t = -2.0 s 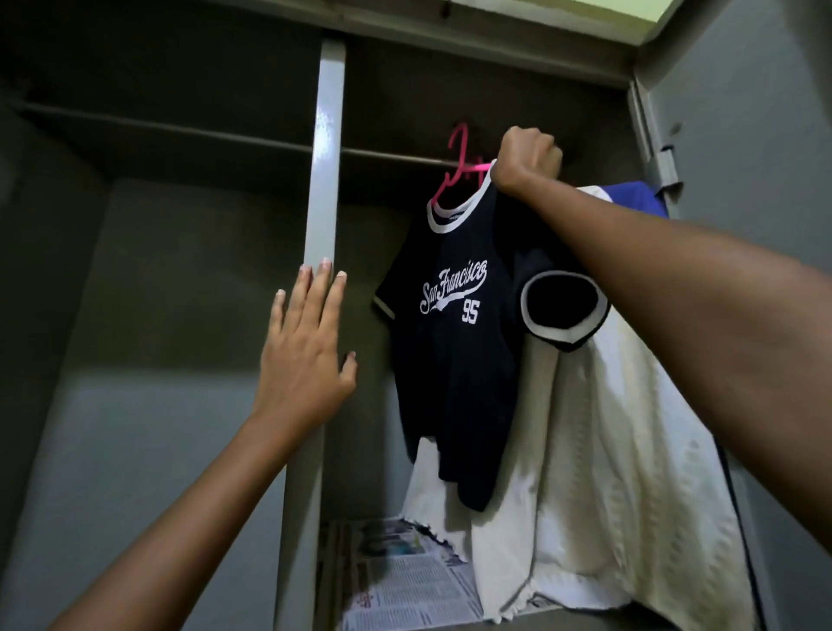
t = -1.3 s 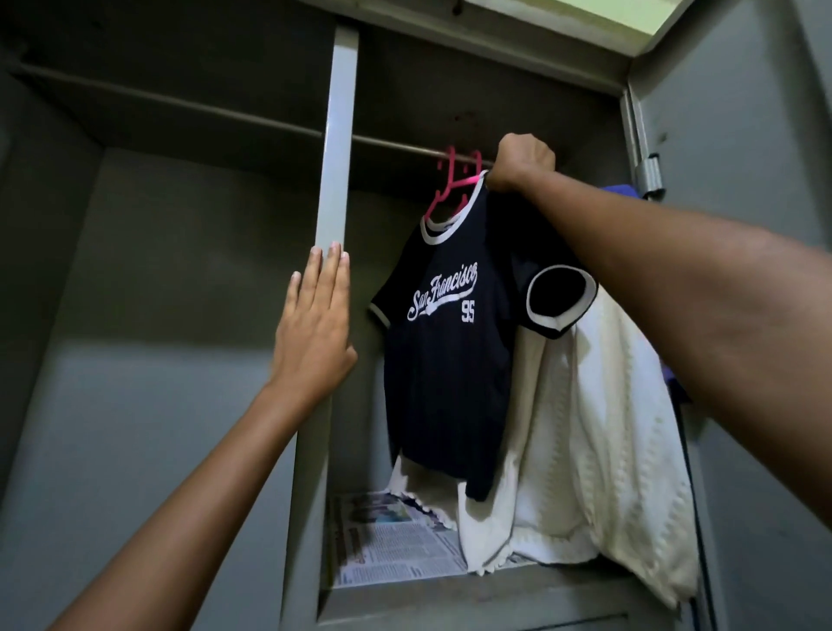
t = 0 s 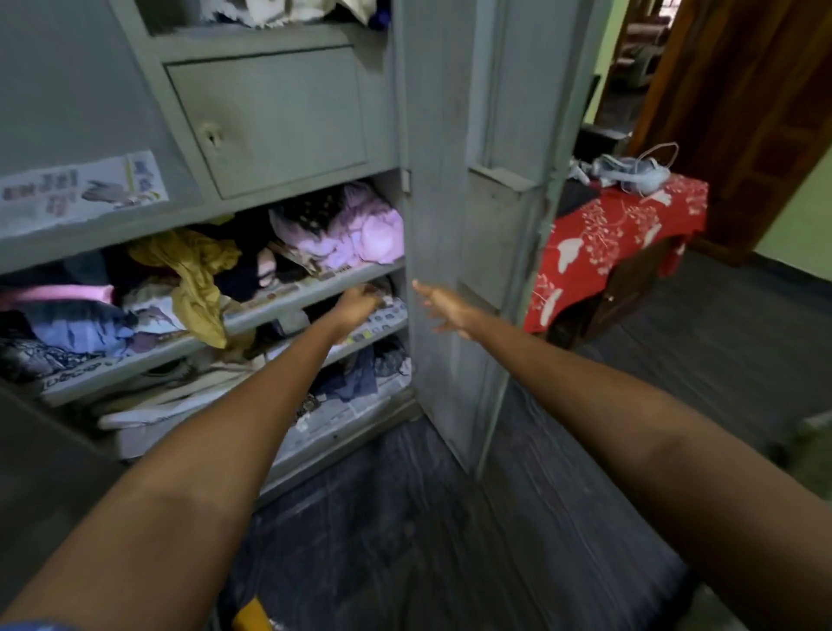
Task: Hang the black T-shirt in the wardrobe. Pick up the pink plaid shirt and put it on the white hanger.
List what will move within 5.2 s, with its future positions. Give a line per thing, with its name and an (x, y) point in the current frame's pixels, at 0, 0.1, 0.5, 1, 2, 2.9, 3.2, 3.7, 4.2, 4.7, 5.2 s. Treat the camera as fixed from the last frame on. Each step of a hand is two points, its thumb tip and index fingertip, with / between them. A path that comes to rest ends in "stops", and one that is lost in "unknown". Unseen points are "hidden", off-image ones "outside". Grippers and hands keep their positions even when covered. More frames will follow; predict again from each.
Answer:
left hand: (380, 305)/(387, 299) (425, 339)/(431, 340) (626, 374)/(628, 383) outside outside outside outside outside outside outside outside
right hand: (415, 283)/(415, 296) (453, 314)/(449, 330) (673, 371)/(657, 384) outside outside outside outside outside outside outside outside

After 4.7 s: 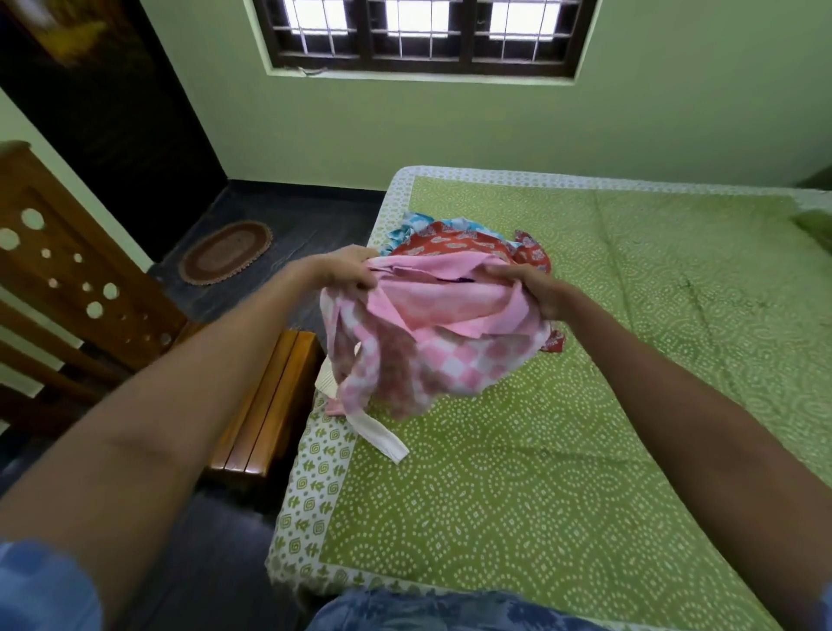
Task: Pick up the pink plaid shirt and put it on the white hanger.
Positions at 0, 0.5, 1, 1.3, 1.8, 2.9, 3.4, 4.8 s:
pink plaid shirt: (435, 332) (431, 309) (445, 346) (458, 325) (445, 377) (382, 413) (384, 415) (345, 419)
left hand: (379, 289)/(374, 280) (323, 249)/(336, 247) (331, 250)/(330, 243) (330, 227)/(338, 237) (355, 294)/(357, 301) (335, 362)/(335, 364) (373, 359)/(369, 363) (225, 398)/(224, 399)
right hand: (480, 286)/(474, 298) (521, 258)/(514, 269) (537, 257)/(537, 255) (540, 232)/(543, 252) (515, 318)/(522, 324) (445, 352)/(448, 353) (404, 357)/(407, 363) (275, 374)/(278, 378)

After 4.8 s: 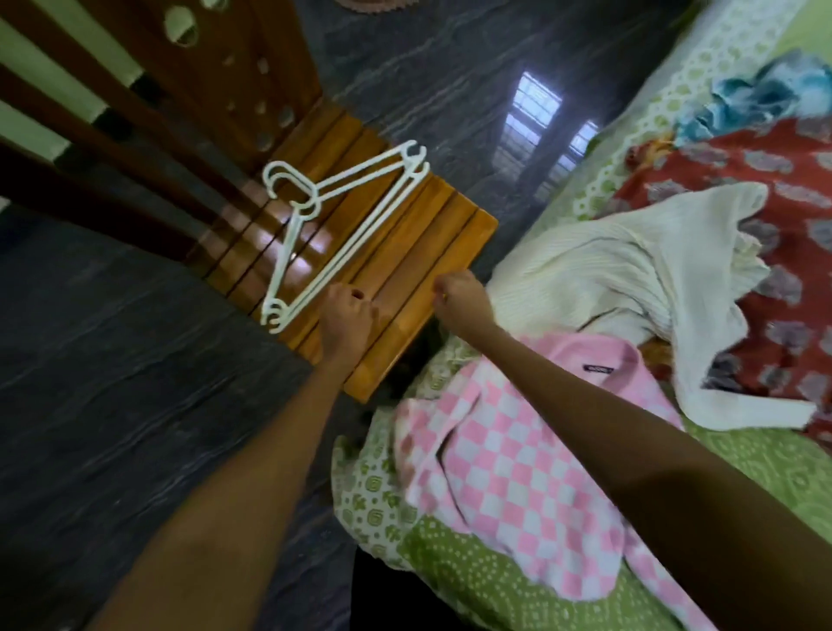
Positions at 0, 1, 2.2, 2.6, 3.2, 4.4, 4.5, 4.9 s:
pink plaid shirt: (526, 468) (526, 468) (594, 504) (575, 491) (570, 483) (577, 479) stops
white plastic hanger: (335, 228) (415, 245) (682, 426) (607, 394) (606, 365) (602, 389) (603, 390) (597, 370)
left hand: (352, 295)/(349, 290) (335, 261)/(337, 253) (592, 388)/(607, 359) (562, 378)/(570, 344) (620, 378)/(628, 358) (633, 370)/(616, 370) (633, 375)/(614, 374) (604, 374)/(608, 369)
right hand: (433, 292)/(434, 295) (431, 204)/(447, 215) (671, 382)/(679, 411) (627, 390)/(628, 376) (616, 385)/(608, 375) (682, 414)/(683, 409) (710, 417)/(698, 418) (621, 422)/(612, 421)

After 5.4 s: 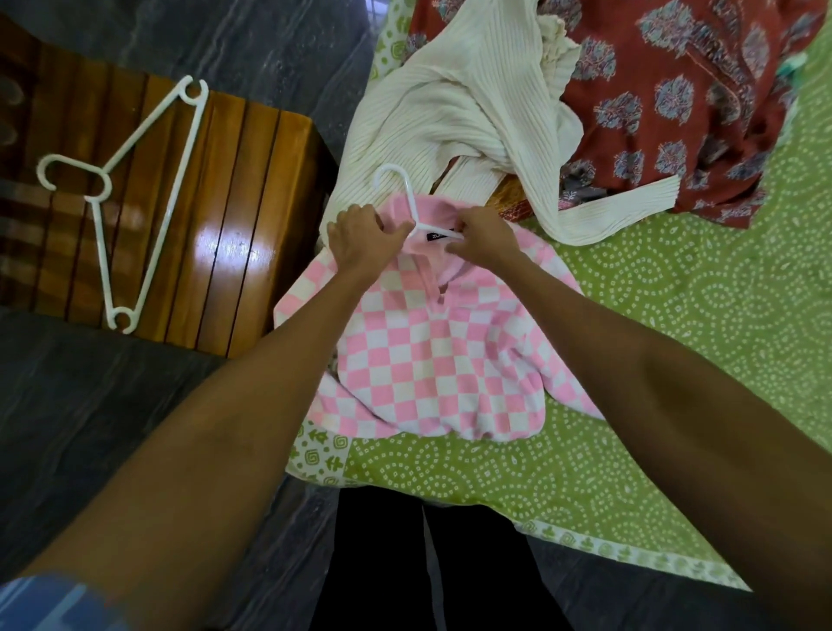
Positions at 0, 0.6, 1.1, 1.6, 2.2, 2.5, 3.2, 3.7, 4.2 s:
pink plaid shirt: (429, 341) (444, 332) (520, 360) (723, 552) outside outside hidden hidden hidden
white plastic hanger: (424, 237) (430, 213) (514, 210) outside hidden hidden hidden hidden hidden
left hand: (404, 221)/(381, 232) (391, 236)/(376, 243) (418, 197)/(379, 235) (661, 449)/(594, 361) unknown
right hand: (456, 241)/(462, 232) (493, 193)/(485, 178) (552, 243)/(570, 216) outside unknown

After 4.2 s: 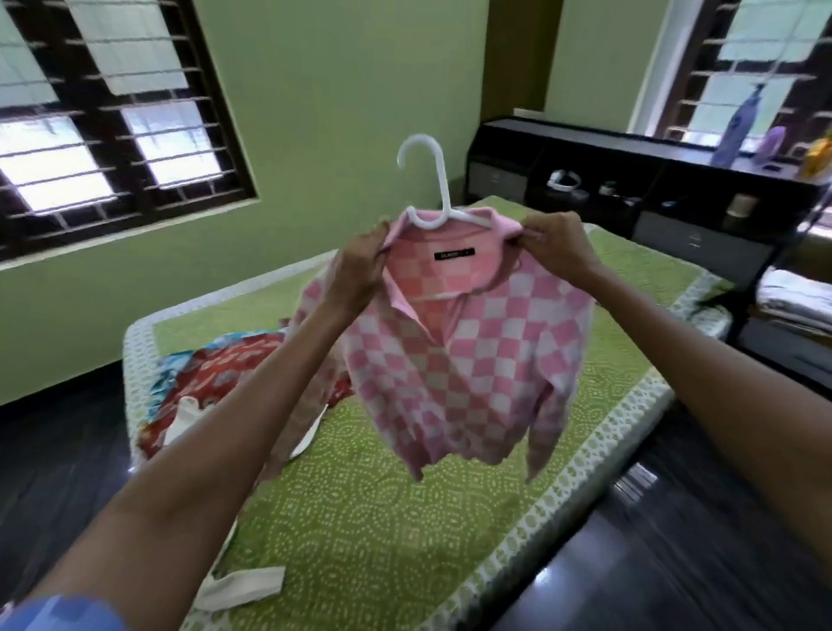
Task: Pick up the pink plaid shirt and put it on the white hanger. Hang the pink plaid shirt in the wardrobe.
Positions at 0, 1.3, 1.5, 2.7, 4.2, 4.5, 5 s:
pink plaid shirt: (445, 351) outside outside outside hidden hidden hidden
white plastic hanger: (446, 232) outside outside hidden hidden hidden hidden
left hand: (397, 245)/(394, 223) outside outside unknown
right hand: (532, 239)/(539, 249) outside outside unknown

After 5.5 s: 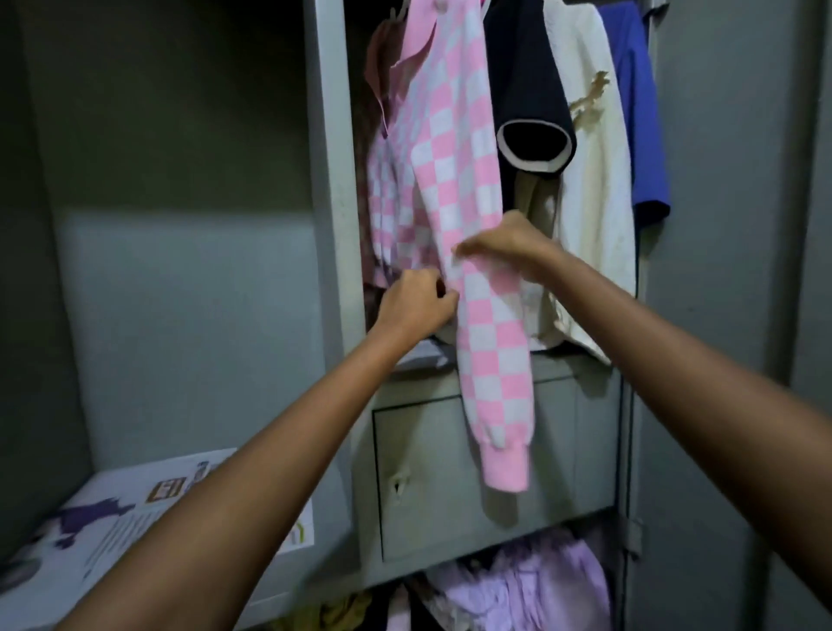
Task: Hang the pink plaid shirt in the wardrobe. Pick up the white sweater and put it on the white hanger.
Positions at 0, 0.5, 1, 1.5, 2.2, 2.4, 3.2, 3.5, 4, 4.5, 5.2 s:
pink plaid shirt: (435, 169) (434, 167) (445, 167) (443, 252) hidden hidden hidden hidden hidden hidden hidden
left hand: (459, 290)/(442, 299) (443, 322)/(423, 311) (445, 346)/(438, 329) (565, 528)/(554, 490) outside unknown
right hand: (454, 248)/(473, 232) (464, 300)/(457, 298) (496, 331)/(523, 331) (590, 476)/(587, 503) outside unknown

